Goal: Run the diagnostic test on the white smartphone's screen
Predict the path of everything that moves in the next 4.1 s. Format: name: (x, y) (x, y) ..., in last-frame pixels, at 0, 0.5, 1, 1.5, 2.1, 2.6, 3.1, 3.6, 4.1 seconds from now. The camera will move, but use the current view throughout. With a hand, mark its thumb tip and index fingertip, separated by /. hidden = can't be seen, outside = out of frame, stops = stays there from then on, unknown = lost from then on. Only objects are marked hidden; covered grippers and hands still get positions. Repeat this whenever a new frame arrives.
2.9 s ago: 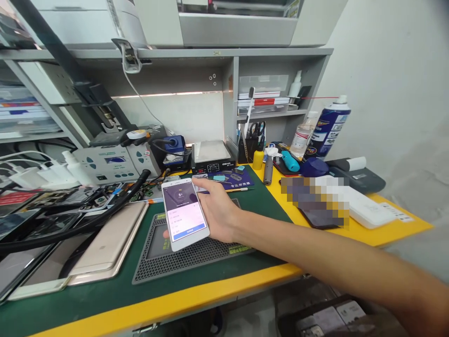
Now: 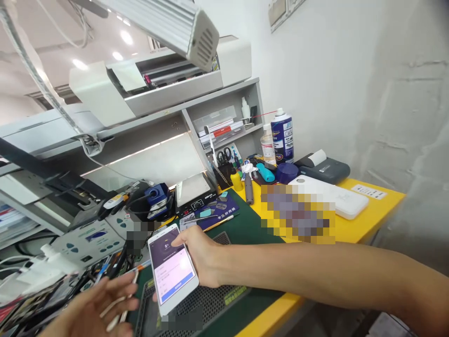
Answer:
white smartphone: (173, 268) (172, 251) (159, 260) (159, 263) (164, 265) (167, 264) stops
right hand: (176, 247)/(168, 251) (174, 234)/(170, 242) (156, 244)/(150, 249) (164, 252)/(155, 249) (168, 259)/(159, 252) (165, 254)/(161, 254) (166, 252)/(163, 253) (166, 255)/(161, 254) (166, 251)/(158, 255)

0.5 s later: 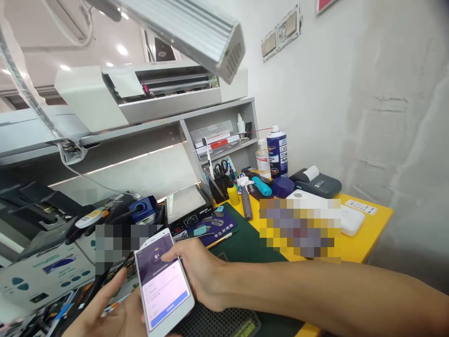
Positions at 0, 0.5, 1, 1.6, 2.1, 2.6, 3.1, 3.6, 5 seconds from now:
white smartphone: (163, 283) (147, 298) (146, 301) (152, 303) (156, 300) stops
right hand: (167, 260)/(161, 271) (146, 276)/(136, 282) (154, 286)/(141, 281) (158, 295)/(145, 285) (155, 287)/(147, 287) (155, 285)/(150, 285) (155, 289)/(147, 287) (155, 284)/(143, 288) (158, 267)/(144, 297)

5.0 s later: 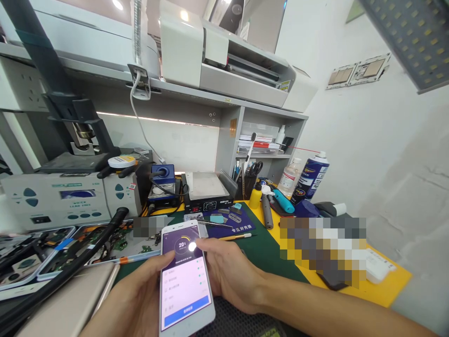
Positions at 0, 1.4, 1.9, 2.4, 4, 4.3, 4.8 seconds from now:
left hand: (191, 252)/(198, 252) (188, 264)/(204, 277) (186, 270)/(199, 262) unknown
right hand: (195, 240)/(171, 265) (193, 249)/(179, 262) (192, 255)/(177, 260) (193, 250)/(177, 259) (192, 250)/(176, 259) (193, 251)/(174, 260) (196, 273)/(176, 258)

